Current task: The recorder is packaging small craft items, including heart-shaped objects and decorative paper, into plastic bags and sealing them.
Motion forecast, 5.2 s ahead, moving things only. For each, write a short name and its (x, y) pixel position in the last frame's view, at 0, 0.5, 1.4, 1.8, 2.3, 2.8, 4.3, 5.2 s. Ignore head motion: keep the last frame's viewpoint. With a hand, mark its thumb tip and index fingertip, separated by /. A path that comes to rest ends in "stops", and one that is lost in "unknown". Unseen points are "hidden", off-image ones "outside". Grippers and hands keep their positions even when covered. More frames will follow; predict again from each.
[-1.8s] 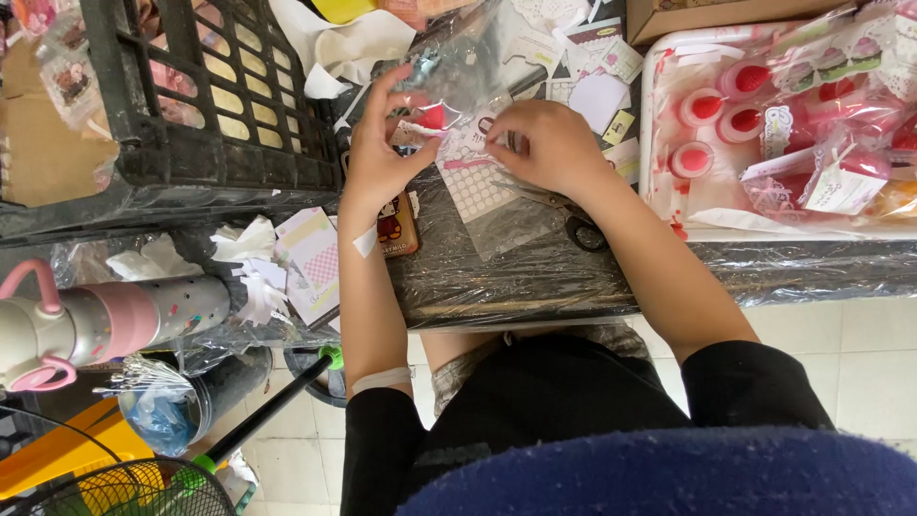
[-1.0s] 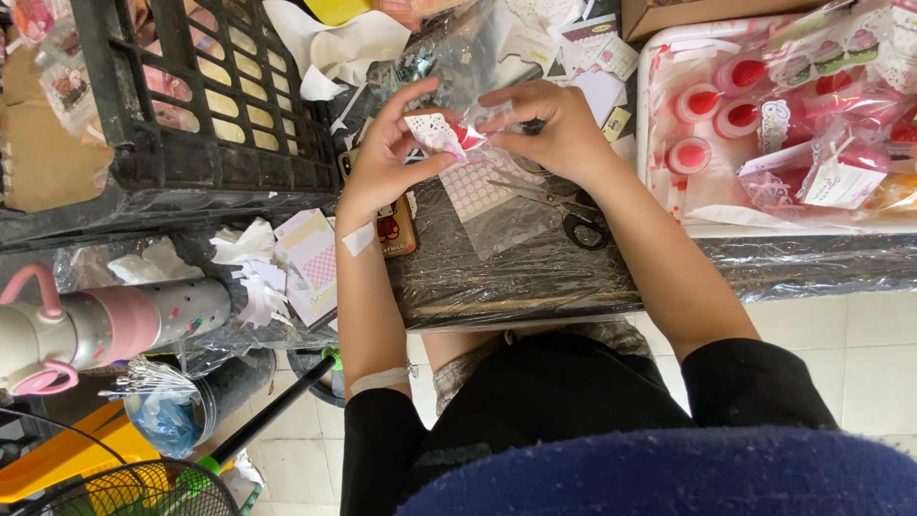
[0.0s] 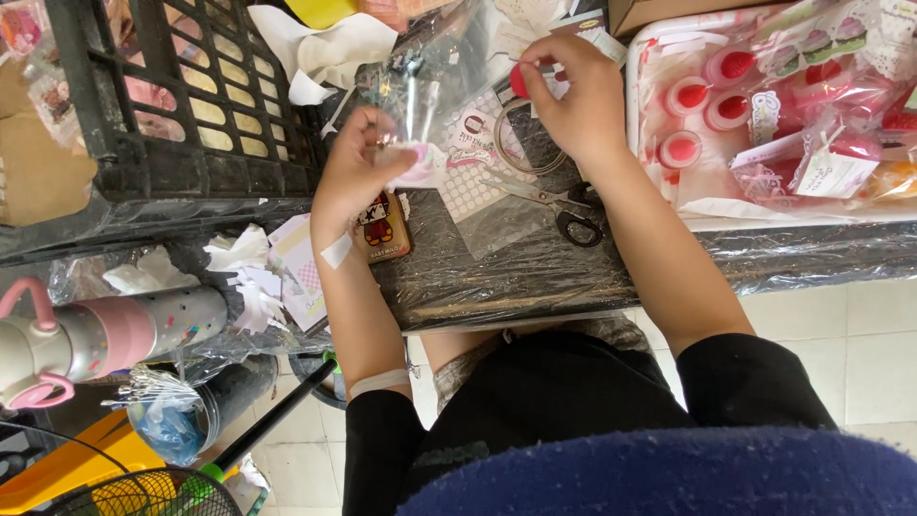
clear bag with pink lace card: (417, 162) (474, 217) (477, 251) stops
white lace sticker strip: hidden hidden hidden hidden (483, 146) (499, 135) (495, 138) (498, 146)
left hand: (414, 158)/(394, 127) (462, 205)/(445, 191) (444, 157)/(438, 131) (460, 154)/(454, 148) (469, 158)/(473, 147) (492, 146)/(490, 129) (490, 146)/(487, 137) (492, 153)/(491, 146)
right hand: (526, 65)/(530, 58) (565, 64)/(563, 37) (600, 142)/(599, 129) (594, 163)/(598, 133) (500, 150)/(495, 137) (513, 130)/(499, 128) (506, 144)/(499, 135) (509, 147)/(500, 141)

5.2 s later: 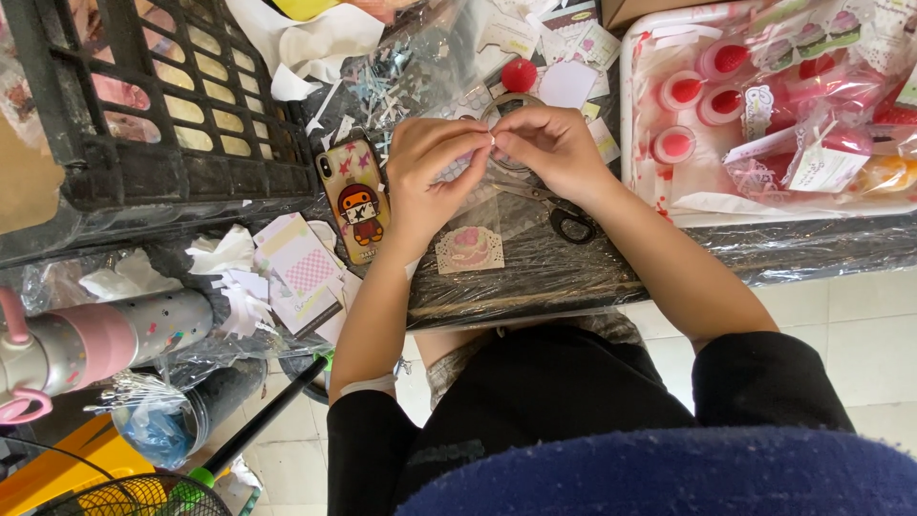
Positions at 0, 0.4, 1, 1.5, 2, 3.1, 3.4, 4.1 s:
left hand: (486, 147)/(484, 140) (471, 146)/(461, 109) (486, 154)/(477, 117) (482, 149)/(479, 134) (485, 149)/(483, 134) (487, 162)/(488, 150) (487, 163)/(493, 142) (493, 161)/(500, 141)
right hand: (502, 141)/(493, 134) (526, 110)/(512, 110) (517, 125)/(510, 123) (503, 151)/(498, 144) (504, 154)/(500, 145) (500, 155)/(502, 146) (500, 157)/(504, 146) (504, 147)/(506, 136)

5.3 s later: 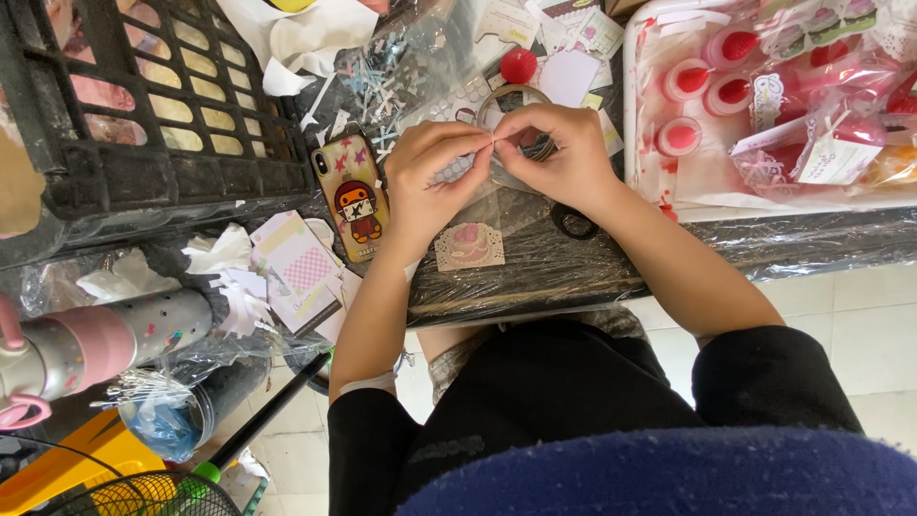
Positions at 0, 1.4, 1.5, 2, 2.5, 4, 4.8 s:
left hand: (486, 147)/(485, 137) (488, 161)/(503, 135) (489, 163)/(505, 137) (486, 161)/(501, 135) (475, 152)/(491, 130) (482, 149)/(485, 137) (484, 150)/(478, 140)

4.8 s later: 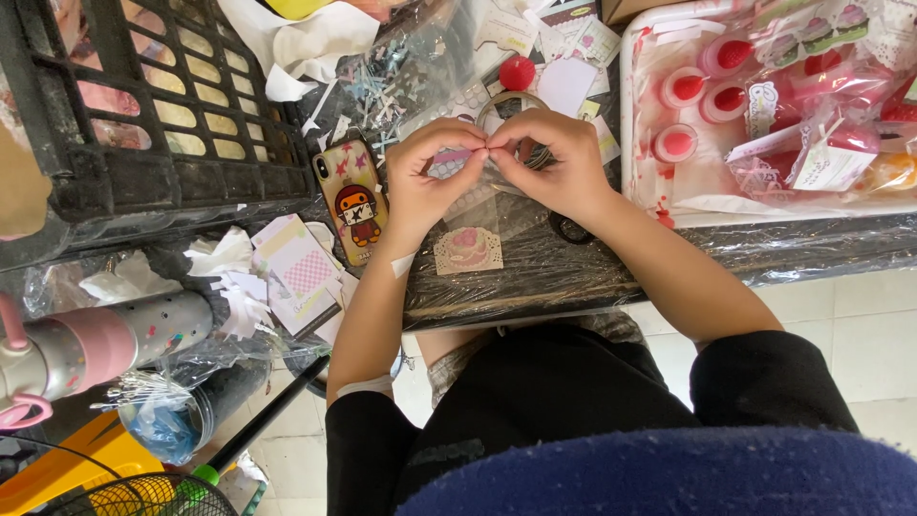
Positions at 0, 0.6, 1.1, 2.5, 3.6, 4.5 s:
white lace sticker strip: hidden hidden hidden hidden (452, 118) (419, 107)
pink tweezers: hidden hidden hidden hidden (459, 153) (461, 125)
left hand: (483, 154)/(478, 144) (485, 149)/(457, 125) (484, 151)/(461, 126) (485, 154)/(470, 122) (434, 127)/(413, 109) (402, 110)/(379, 101)
right hand: (494, 152)/(496, 141) (498, 157)/(499, 144) (498, 152)/(500, 142) (498, 149)/(501, 141) (531, 107)/(532, 103) (493, 132)/(494, 118)

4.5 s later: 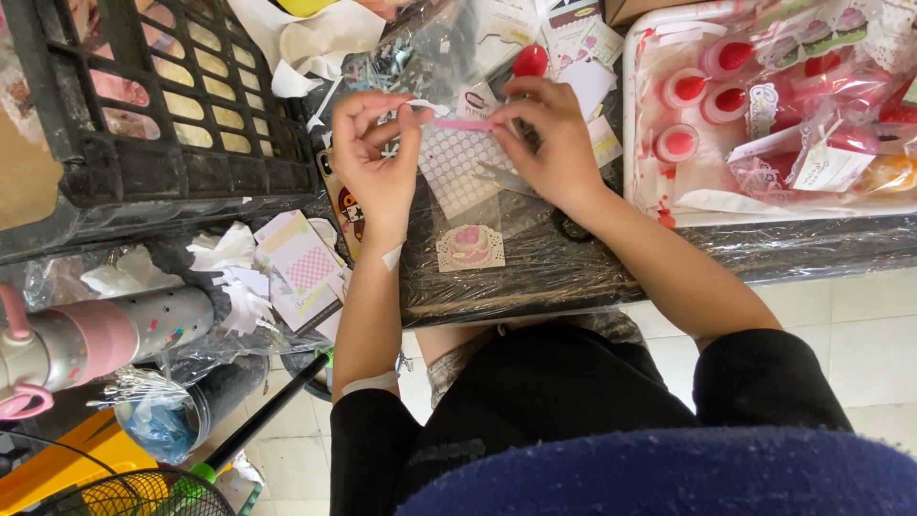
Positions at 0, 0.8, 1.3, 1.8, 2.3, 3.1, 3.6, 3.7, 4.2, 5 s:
white lace sticker strip: (426, 106) (414, 103) (469, 117) (482, 125) (479, 123) (471, 199) (462, 211) stops
pink tweezers: (466, 125) (577, 62) (551, 106) (548, 114) (549, 113) (503, 138) (481, 158) stops
left hand: (409, 109)/(386, 99) (392, 110)/(367, 102) (464, 156)/(465, 156) (471, 165)/(479, 164) (473, 163)/(476, 168) (378, 155)/(356, 122) (457, 252)/(448, 199) (457, 251)/(448, 197) (456, 253)/(451, 204) (456, 253)/(450, 205)
right hand: (497, 133)/(498, 119) (539, 95)/(566, 50) (531, 110)/(534, 102) (522, 118)/(530, 114) (524, 116)/(532, 114) (484, 175)/(497, 136) (472, 190)/(479, 160) stops

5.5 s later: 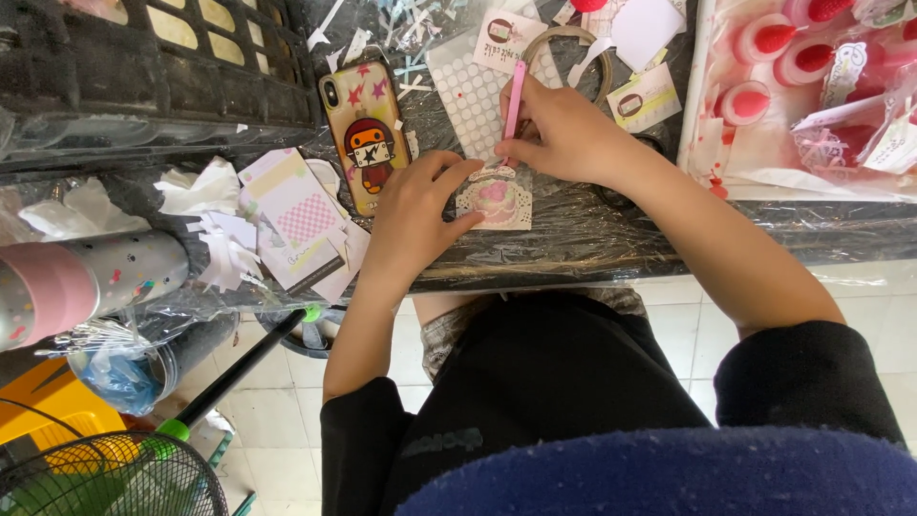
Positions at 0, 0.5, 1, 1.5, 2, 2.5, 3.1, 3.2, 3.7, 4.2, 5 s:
red heart-shaped piece: (589, 3) (589, 3) (589, 3) (589, 3) (589, 3) (589, 3) (589, 3) (589, 3) (589, 3) outside outside
clear bag with pink lace card: (496, 201) (496, 201) (496, 201) (496, 201) (496, 201) (494, 206) (481, 184) (472, 147) (510, 48) (484, 77) (475, 76)
white lace sticker strip: (493, 173) (492, 174) (493, 173) (497, 173) (491, 174) (492, 175) (482, 151) (470, 119) (478, 82) (485, 43) hidden
pink tweezers: (512, 110) (511, 111) (510, 111) (511, 119) (524, 191) (550, 209) (619, 100) (585, 120) (558, 151) stops
left hand: (475, 217)/(479, 163) (475, 218)/(476, 170) (475, 218)/(477, 170) (478, 209)/(476, 174) (474, 207)/(469, 163) (472, 204)/(459, 151) (455, 148)/(452, 135) (435, 112)/(435, 102) (489, 33)/(494, 18) (462, 15)/(473, 7) (479, 32)/(482, 34)
right hand: (500, 151)/(511, 115) (497, 154)/(509, 113) (498, 153)/(508, 110) (500, 159)/(511, 115) (539, 185)/(543, 178) (549, 206)/(554, 194) (607, 127)/(603, 105) (601, 134)/(594, 114) (536, 51)/(535, 32) outside outside

